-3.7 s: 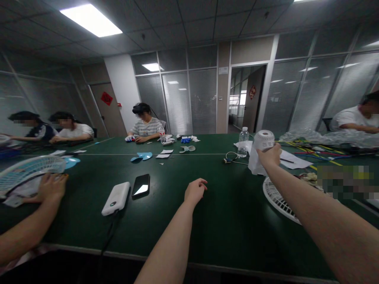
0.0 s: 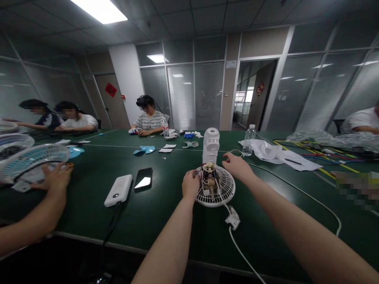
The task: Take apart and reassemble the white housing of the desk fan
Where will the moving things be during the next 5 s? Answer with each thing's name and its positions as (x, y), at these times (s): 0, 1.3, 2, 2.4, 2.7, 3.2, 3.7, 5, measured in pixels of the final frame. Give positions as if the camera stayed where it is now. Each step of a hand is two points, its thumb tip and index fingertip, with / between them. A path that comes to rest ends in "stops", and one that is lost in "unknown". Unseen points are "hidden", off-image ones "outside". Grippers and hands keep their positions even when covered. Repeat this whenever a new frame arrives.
white vented motor housing: (211, 139) (223, 139) (225, 165) (219, 165) (217, 165) (217, 168) stops
white fan grille with motor and cord: (213, 185) (215, 185) (219, 192) stops
left hand: (197, 175)/(197, 170) (199, 174)/(200, 170) (213, 172)/(211, 158) (210, 171)/(207, 158) (208, 169)/(206, 159) (205, 168)/(205, 160) (208, 169)/(205, 161) (209, 170)/(205, 160)
right hand: (224, 161)/(223, 157) (224, 148)/(234, 136) (229, 176)/(236, 160) (226, 178)/(229, 163) (225, 180)/(228, 164) (224, 181)/(228, 164) (224, 185)/(228, 165) (220, 189)/(229, 165)

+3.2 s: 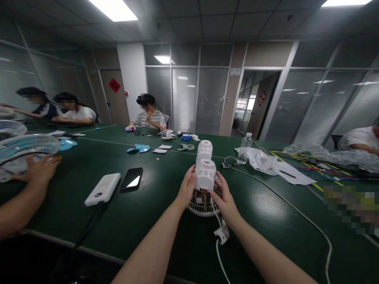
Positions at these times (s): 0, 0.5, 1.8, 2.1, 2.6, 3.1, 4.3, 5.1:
left hand: (194, 174)/(196, 165) (196, 175)/(196, 166) (198, 176)/(195, 165) (198, 177)/(195, 165) (202, 181)/(196, 165) stops
right hand: (211, 190)/(218, 171) (212, 193)/(218, 173) (207, 197)/(219, 172) (210, 194)/(220, 172) (211, 192)/(220, 173) stops

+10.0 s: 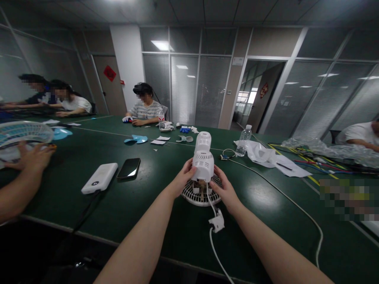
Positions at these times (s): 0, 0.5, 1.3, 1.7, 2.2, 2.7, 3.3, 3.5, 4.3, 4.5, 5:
left hand: (196, 166)/(196, 158) (196, 167)/(195, 158) (196, 172)/(195, 158) (200, 182)/(197, 159) (199, 181)/(197, 160) (200, 185)/(198, 160) (198, 188)/(196, 161) (198, 189)/(196, 160) (206, 189)/(199, 158) stops
right hand: (211, 181)/(215, 165) (210, 181)/(214, 165) (209, 184)/(213, 166) (208, 184)/(213, 165) (207, 184)/(213, 166) (206, 186)/(213, 166) (205, 188)/(211, 168) (204, 188)/(211, 168) (209, 184)/(216, 165) (210, 183)/(215, 165) unknown

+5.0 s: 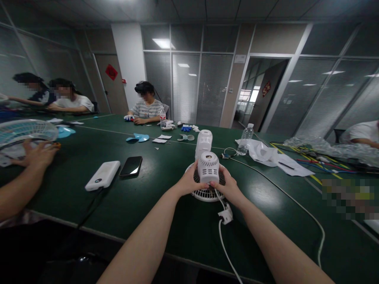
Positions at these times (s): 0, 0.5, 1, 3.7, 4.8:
left hand: (208, 186)/(201, 158) (207, 187)/(200, 159) (207, 187)/(201, 158) (205, 186)/(201, 161) (206, 185)/(204, 165)

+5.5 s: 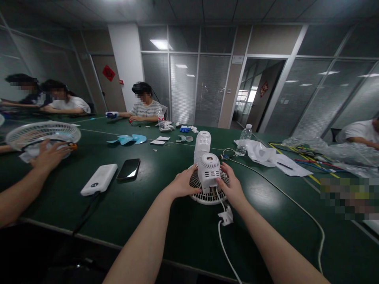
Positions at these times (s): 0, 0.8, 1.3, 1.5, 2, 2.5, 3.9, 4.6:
white vented motor housing: (209, 170) (213, 170) (212, 170) (210, 171) (210, 172) (210, 172) (206, 171) (201, 171)
left hand: (199, 190)/(198, 164) (195, 176)/(198, 174) (205, 182)/(199, 160) (205, 185)/(203, 165) (205, 186)/(201, 162) (206, 184)/(202, 162) (190, 173)/(191, 170) (186, 173)/(189, 170)
right hand: (217, 178)/(222, 162) (216, 184)/(223, 164) (217, 186)/(220, 164) (216, 187)/(220, 164) (216, 190)/(222, 164) (215, 188)/(220, 165) (228, 178)/(224, 169) (224, 177)/(221, 175)

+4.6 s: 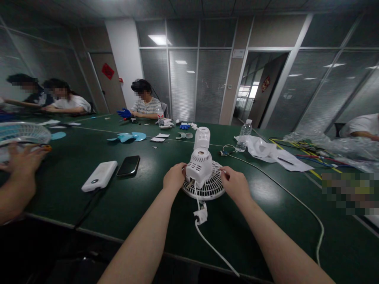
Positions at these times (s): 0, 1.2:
white vented motor housing: (200, 166) (207, 167)
right hand: (222, 172)/(219, 170) (208, 181)/(218, 158)

